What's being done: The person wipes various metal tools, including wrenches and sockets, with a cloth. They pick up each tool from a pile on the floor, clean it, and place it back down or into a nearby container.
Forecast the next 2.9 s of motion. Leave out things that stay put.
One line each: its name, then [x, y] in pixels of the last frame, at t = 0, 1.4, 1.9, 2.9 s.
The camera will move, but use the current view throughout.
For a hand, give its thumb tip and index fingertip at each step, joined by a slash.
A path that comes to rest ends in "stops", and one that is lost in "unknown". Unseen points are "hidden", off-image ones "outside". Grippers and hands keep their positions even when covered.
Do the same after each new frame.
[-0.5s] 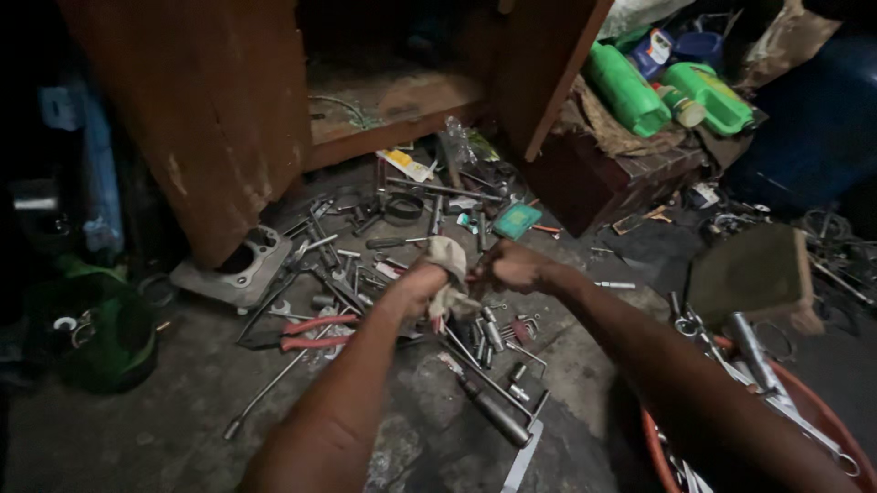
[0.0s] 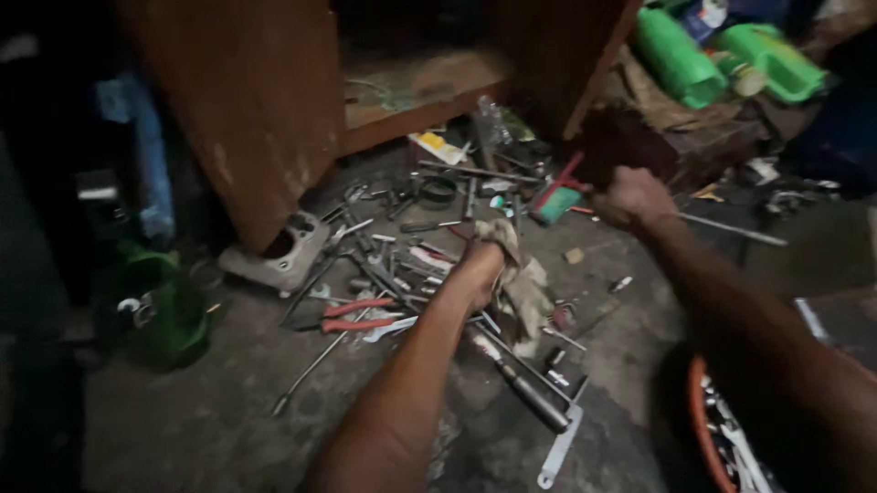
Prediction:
dirty beige cloth: [515, 281] [399, 244] [488, 199] [578, 278]
red-handled T socket wrench: [665, 214] [540, 188] [544, 242] [822, 338]
left hand: [494, 220]/[509, 233] [381, 215]/[404, 216] [514, 189]/[512, 185] [577, 229]/[597, 238]
right hand: [582, 192]/[614, 191] [473, 175]/[482, 181] [502, 213]/[535, 190] [761, 303]/[764, 298]

